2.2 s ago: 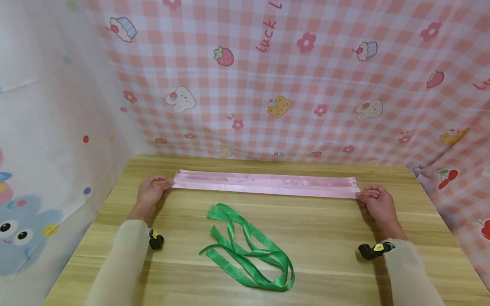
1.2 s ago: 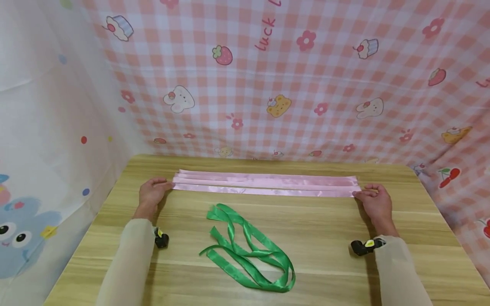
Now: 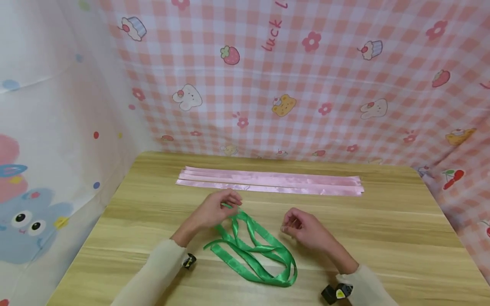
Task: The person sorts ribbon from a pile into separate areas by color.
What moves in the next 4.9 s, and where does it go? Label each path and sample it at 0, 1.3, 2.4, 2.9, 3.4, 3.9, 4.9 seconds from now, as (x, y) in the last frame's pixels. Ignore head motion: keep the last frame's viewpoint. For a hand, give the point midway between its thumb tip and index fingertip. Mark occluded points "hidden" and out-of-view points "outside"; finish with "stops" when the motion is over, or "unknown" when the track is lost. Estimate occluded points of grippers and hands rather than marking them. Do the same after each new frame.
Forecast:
green satin ribbon: (269, 238) (262, 239) (261, 214) (264, 217) stops
left hand: (239, 203) (261, 228) (210, 197) (192, 202) (177, 198) (172, 200) (179, 201)
right hand: (281, 223) (263, 231) (300, 210) (321, 214) (342, 213) (356, 212) (354, 214)

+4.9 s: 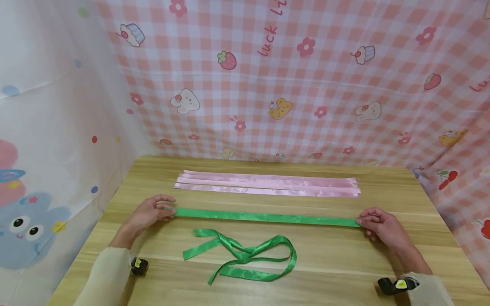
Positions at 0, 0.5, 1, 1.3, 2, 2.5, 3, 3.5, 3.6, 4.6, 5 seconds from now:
green satin ribbon: (269, 244) (269, 244) (269, 244) (269, 244) (269, 244) (269, 244) (264, 246) (263, 256) (263, 255) (267, 258) (273, 253)
left hand: (178, 204) (178, 204) (179, 204) (179, 204) (186, 198) (240, 224) (258, 240) (260, 248) (260, 248) (261, 242) (270, 243)
right hand: (351, 215) (351, 216) (351, 214) (351, 214) (342, 207) (285, 227) (264, 238) (264, 247) (264, 247) (268, 234) (271, 232)

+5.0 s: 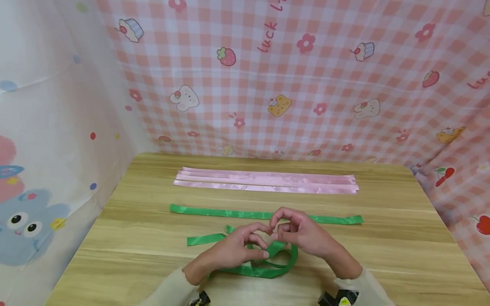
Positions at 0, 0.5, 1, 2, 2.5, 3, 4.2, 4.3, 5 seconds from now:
green satin ribbon: (273, 249) (266, 231) (263, 218) (263, 221) stops
left hand: (269, 239) (242, 220) (204, 207) (178, 207) (173, 209) (170, 211) (168, 204) stops
right hand: (271, 228) (293, 222) (322, 217) (344, 218) (351, 222) (355, 225) (355, 221) stops

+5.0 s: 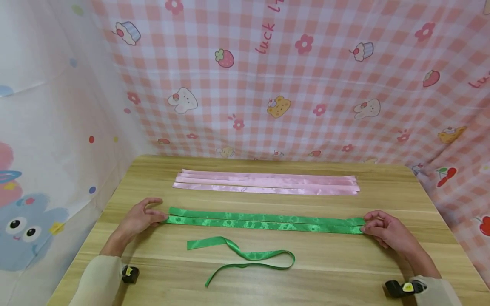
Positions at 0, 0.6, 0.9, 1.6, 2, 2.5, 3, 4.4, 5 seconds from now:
green satin ribbon: (264, 255) (264, 255) (264, 255) (264, 255) (263, 254) (255, 250) (261, 240) (264, 222) (263, 232)
left hand: (168, 206) (180, 203) (206, 215) (241, 239) (242, 244) (247, 238) (236, 229) (174, 206) (170, 216)
right hand: (356, 221) (350, 212) (319, 218) (269, 245) (265, 249) (257, 243) (274, 230) (355, 216) (357, 229)

